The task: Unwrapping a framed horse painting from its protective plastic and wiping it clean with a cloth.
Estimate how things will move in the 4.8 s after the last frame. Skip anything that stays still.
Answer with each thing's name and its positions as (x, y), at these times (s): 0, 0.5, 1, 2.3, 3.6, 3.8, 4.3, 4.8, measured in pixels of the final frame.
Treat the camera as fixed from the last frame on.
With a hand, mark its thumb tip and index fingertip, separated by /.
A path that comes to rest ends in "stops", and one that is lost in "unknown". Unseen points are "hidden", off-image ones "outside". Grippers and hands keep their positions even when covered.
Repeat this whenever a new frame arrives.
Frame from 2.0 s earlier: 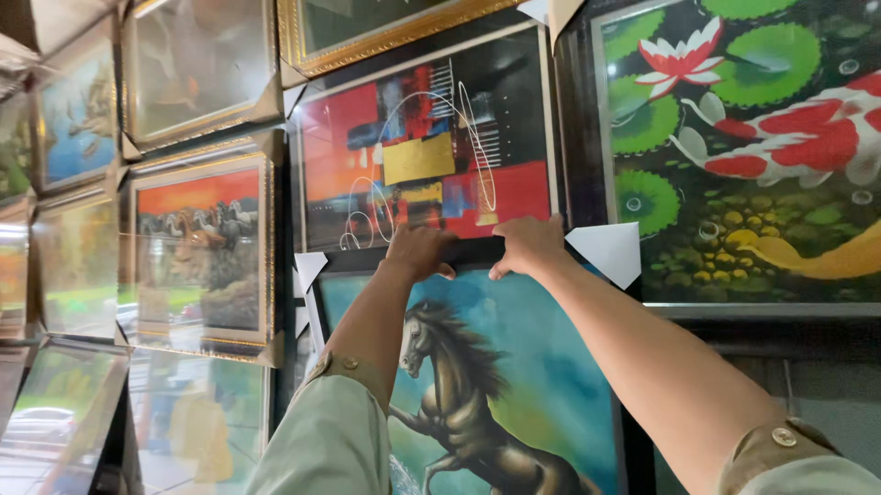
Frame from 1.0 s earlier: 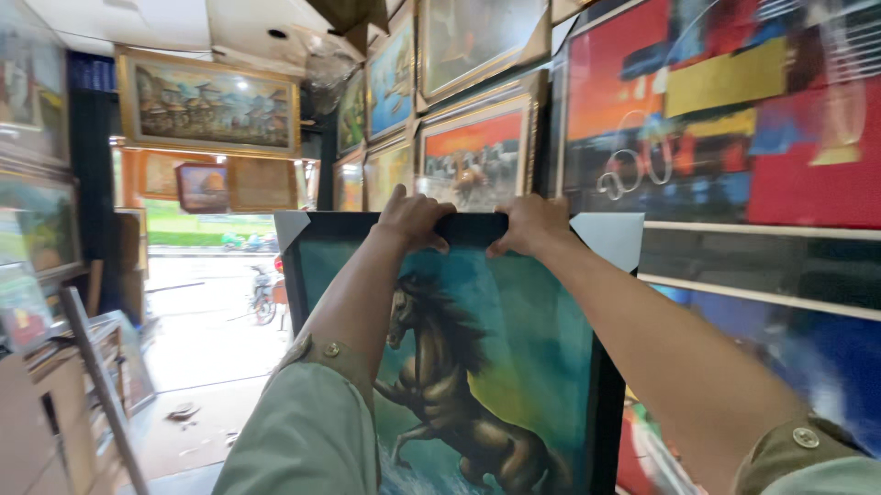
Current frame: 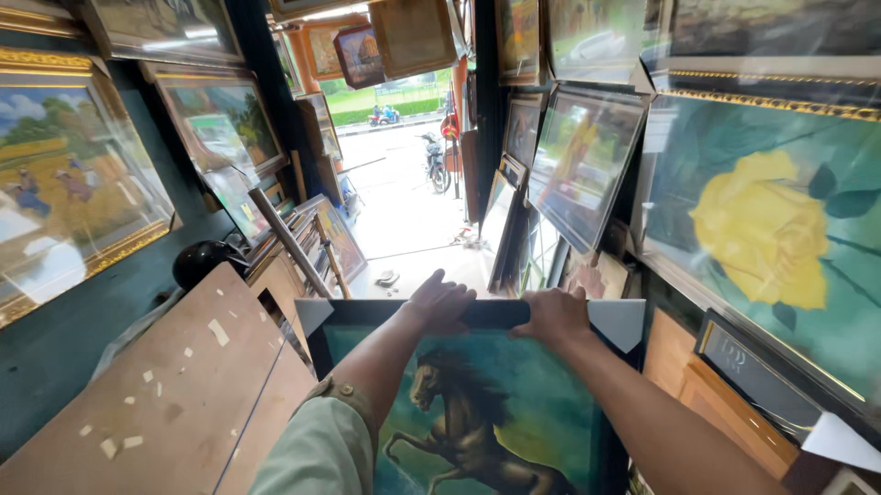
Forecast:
black-framed horse painting: (468, 426) (446, 350) (425, 285) (417, 216) (418, 221) (419, 221) (419, 216) (419, 213)
white paper corner protector: (621, 320) (534, 274) (491, 237) (457, 204) (460, 212) stops
white paper corner protector: (312, 315) (323, 308) (336, 255) (371, 207) (380, 208) (382, 206) stops
left hand: (473, 339)/(481, 305) (443, 307)/(444, 282) (426, 257)/(428, 241) (422, 215)/(425, 208) (444, 217)/(441, 217) (448, 218)/(447, 217) (455, 214)/(452, 217) (454, 206)/(450, 215)
right hand: (506, 340)/(526, 316) (468, 298)/(469, 284) (443, 253)/(447, 245) (456, 210)/(460, 203) (473, 200)/(470, 200) (463, 207)/(473, 206) (478, 208)/(478, 207) (452, 215)/(461, 215)

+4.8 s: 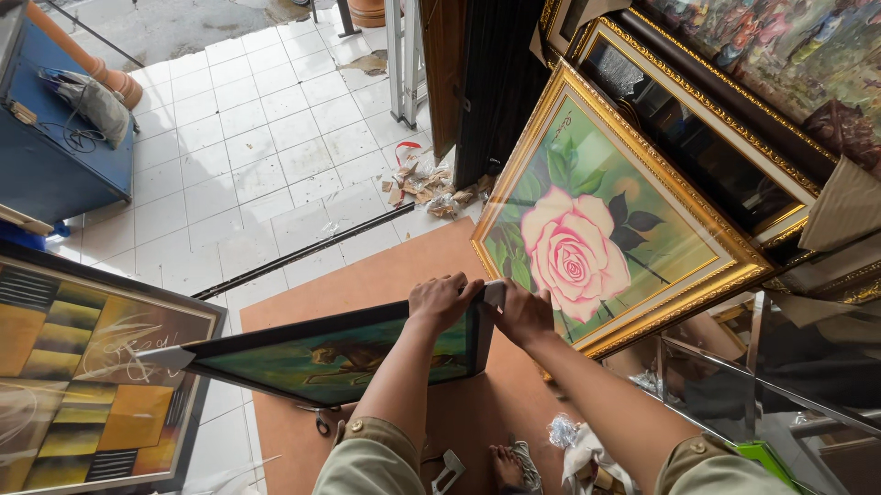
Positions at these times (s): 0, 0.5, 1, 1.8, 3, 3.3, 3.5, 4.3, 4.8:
black-framed horse painting: (358, 355) (355, 356) (354, 354) (346, 357) (353, 364) (353, 371) (352, 367) (345, 373) (347, 385)
white paper corner protector: (493, 293) (489, 289) (490, 285) (496, 293) (503, 295) (500, 300) (513, 286) (387, 172) hidden
white paper corner protector: (168, 359) (165, 358) (170, 355) (164, 358) (162, 375) (162, 384) (163, 380) (154, 388) (173, 385)
left hand: (484, 287)/(465, 303) (481, 284)/(466, 297) (478, 284)/(464, 297) (480, 287)/(465, 300) (492, 300)/(489, 305) (471, 289)/(471, 301) (484, 287)/(485, 294) (504, 344)/(482, 325) (250, 410)/(212, 391)
right hand: (477, 311)/(500, 297) (490, 303)/(491, 275) (504, 287)/(506, 282) (487, 294)/(486, 299) (498, 303)/(496, 304) (495, 293)/(493, 306) (504, 280)/(508, 282) (427, 155)/(448, 171) (304, 376)/(315, 355)

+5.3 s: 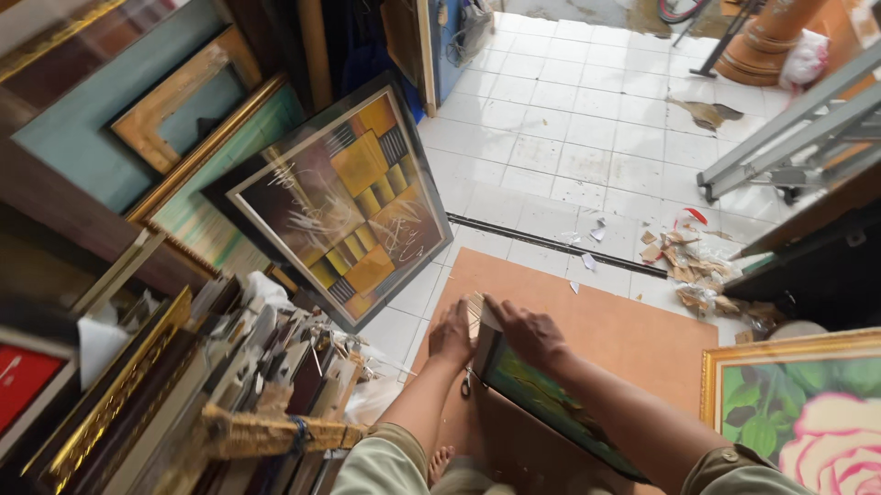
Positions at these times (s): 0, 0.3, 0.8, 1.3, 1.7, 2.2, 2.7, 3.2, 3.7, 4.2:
black-framed horse painting: (564, 406) (578, 391) (609, 362) (627, 363) (632, 364) (630, 368) (620, 367) (625, 371) (619, 371) (607, 367)
white paper corner protector: (485, 311) (507, 300) (630, 262) (684, 248) (693, 253) (685, 260) (674, 252) (680, 259) (683, 247) (644, 252)
left hand: (483, 346)/(467, 301) (499, 338)/(501, 300) (610, 296)/(614, 261) (668, 283)/(679, 247) (659, 275)/(690, 248) (675, 251)/(661, 256) (657, 280)/(663, 276) (667, 290)/(675, 247) (664, 276)/(680, 234) (625, 256)/(643, 237)
right hand: (507, 335)/(479, 297) (511, 320)/(502, 278) (623, 294)/(647, 237) (689, 254)/(710, 240) (692, 279)/(726, 261) (707, 262)/(726, 267) (688, 277)/(689, 273) (679, 274)/(705, 265) (672, 242)/(674, 261) (644, 267)/(643, 272)

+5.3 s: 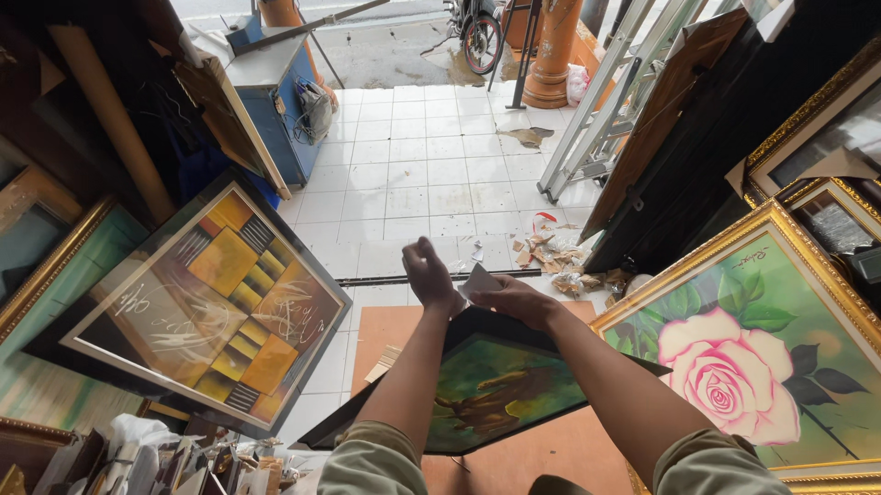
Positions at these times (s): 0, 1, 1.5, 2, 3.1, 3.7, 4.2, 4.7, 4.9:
black-framed horse painting: (489, 392) (489, 399) (487, 395) (503, 400) (494, 315) (448, 356) (451, 381) stops
white paper corner protector: (478, 282) (484, 268) (542, 222) hidden hidden hidden hidden hidden hidden
white paper corner protector: hidden hidden hidden (330, 376) (395, 216) (508, 258) (546, 321) (550, 318) (554, 321)
white paper corner protector: hidden hidden hidden hidden hidden (260, 329) (288, 338) (291, 353) (296, 356)
left hand: (416, 233)/(426, 248) (485, 297)/(467, 295) (495, 309)/(474, 307) (436, 356)/(448, 333) (478, 243)/(483, 232) (452, 266)/(431, 274) (506, 319)/(481, 322) (502, 329)/(478, 331) (528, 359)/(535, 322)
right hand: (465, 303)/(466, 299) (460, 277)/(467, 273) (541, 221)/(551, 251) (512, 321)/(517, 320) (519, 305)/(512, 257) (516, 321)/(537, 301) (542, 343)/(546, 299) (564, 332)/(570, 319) (570, 328)/(574, 328)

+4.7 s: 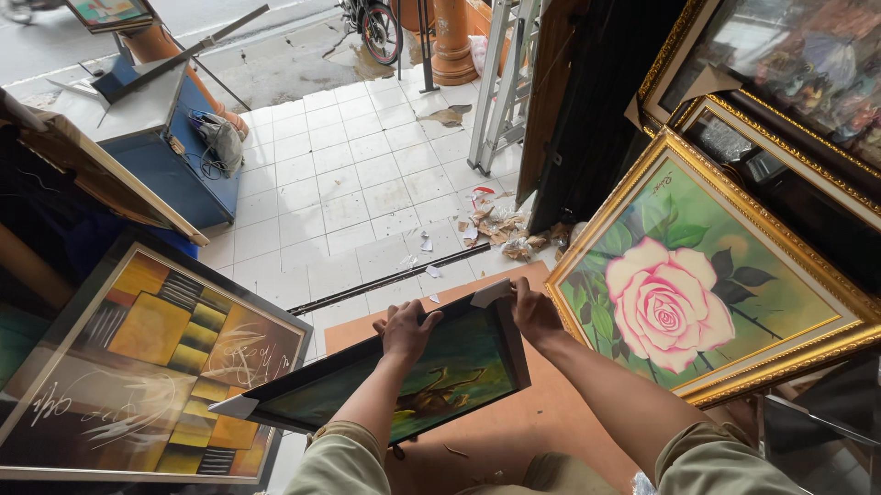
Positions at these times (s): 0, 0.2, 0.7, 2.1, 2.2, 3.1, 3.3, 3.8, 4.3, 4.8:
black-framed horse painting: (406, 378) (410, 379) (425, 368) (436, 373) (436, 373) (434, 373) (433, 374) (433, 372) (424, 376) (428, 387)
white paper corner protector: (491, 293) (496, 295) (526, 302) (549, 313) (548, 316) (544, 308) (542, 307) (550, 312) (574, 311) (580, 336)
white paper corner protector: (234, 407) (238, 408) (267, 363) (289, 360) (290, 358) (287, 361) (286, 362) (289, 359) (281, 359) (278, 374)
left hand: (448, 317)/(427, 325) (482, 338)/(479, 301) (516, 323)/(519, 301) (547, 303)/(534, 309) (551, 305)/(540, 311) (557, 312)/(530, 313) (556, 312)/(531, 313) (549, 330)/(546, 308) (554, 315)/(545, 322) (549, 320)/(541, 331)
right hand: (508, 303)/(511, 289) (512, 298)/(516, 296) (556, 299)/(558, 298) (547, 323)/(551, 303) (548, 323)/(549, 307) (544, 319)/(545, 309) (547, 321)/(550, 311) (552, 318)/(556, 317) (558, 314)/(570, 317) (560, 337)/(556, 332)

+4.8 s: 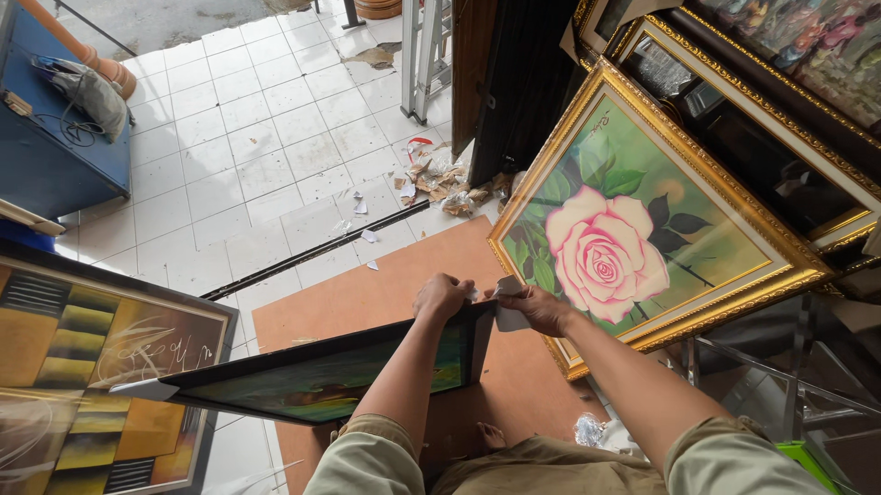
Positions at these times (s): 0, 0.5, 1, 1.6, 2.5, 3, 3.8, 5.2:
black-framed horse painting: (344, 377) (350, 375) (350, 375) (347, 368) (356, 375) (339, 378) (436, 324) (436, 346)
white paper corner protector: (509, 302) (488, 286) (453, 178) hidden hidden hidden hidden hidden
white paper corner protector: (146, 389) (148, 394) (148, 394) (147, 372) (210, 362) (227, 338) (356, 232) (405, 271)
left hand: (476, 288)/(470, 299) (475, 286)/(471, 292) (437, 300)/(418, 310) (272, 385)/(256, 326) (236, 364)/(221, 340) (276, 341)/(257, 303) (375, 254)/(372, 251) (292, 290)/(346, 300)
right hand: (488, 305)/(484, 300) (467, 274)/(469, 286) (464, 175)/(480, 206) (388, 333)/(380, 318) (252, 368)/(207, 345) (280, 337)/(247, 306) (392, 223)/(399, 220) (424, 287)/(425, 281)

